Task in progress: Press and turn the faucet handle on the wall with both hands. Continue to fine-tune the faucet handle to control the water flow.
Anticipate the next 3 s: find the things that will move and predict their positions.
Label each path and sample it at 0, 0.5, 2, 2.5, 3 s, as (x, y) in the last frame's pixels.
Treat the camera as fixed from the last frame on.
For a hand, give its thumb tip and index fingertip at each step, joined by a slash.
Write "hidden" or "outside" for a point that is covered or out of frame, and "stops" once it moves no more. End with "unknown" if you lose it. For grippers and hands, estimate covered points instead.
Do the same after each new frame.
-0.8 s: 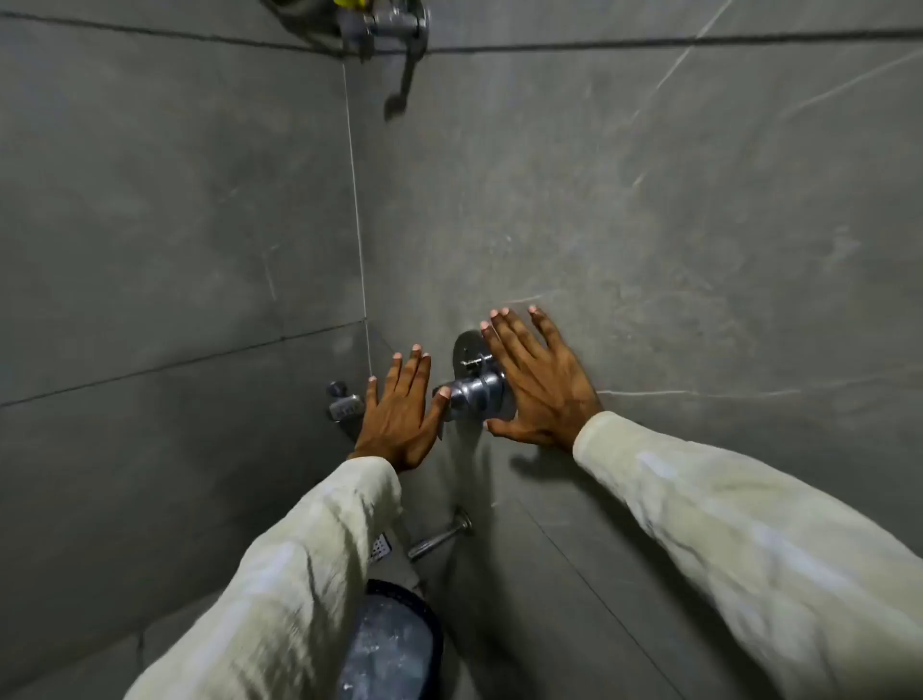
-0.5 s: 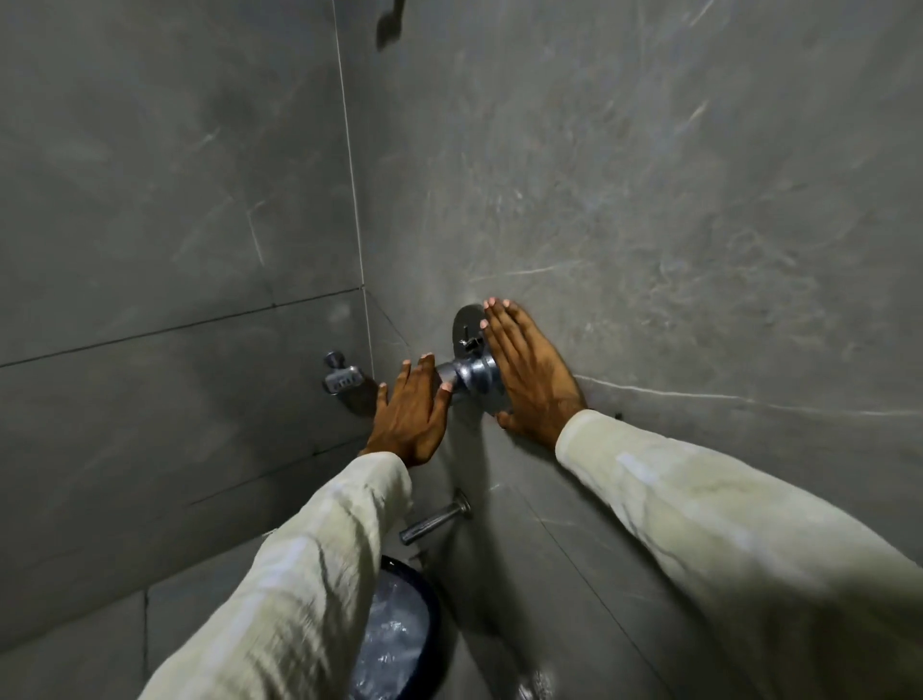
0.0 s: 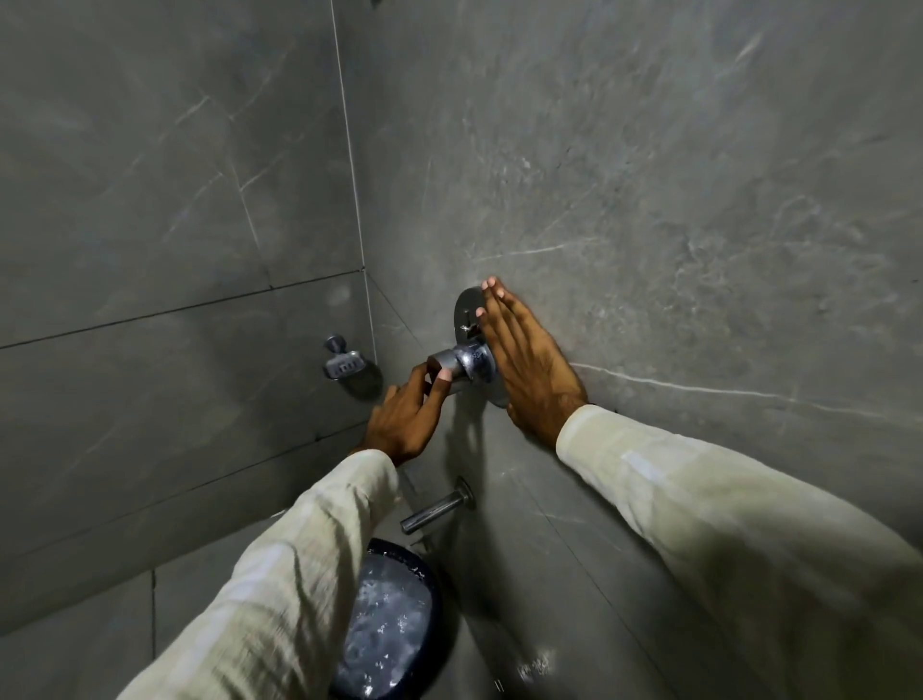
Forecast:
left hand: (443, 370)/(437, 365) (451, 363)/(440, 361) (468, 335)/(455, 313) (471, 333)/(466, 326) (470, 336)/(463, 324)

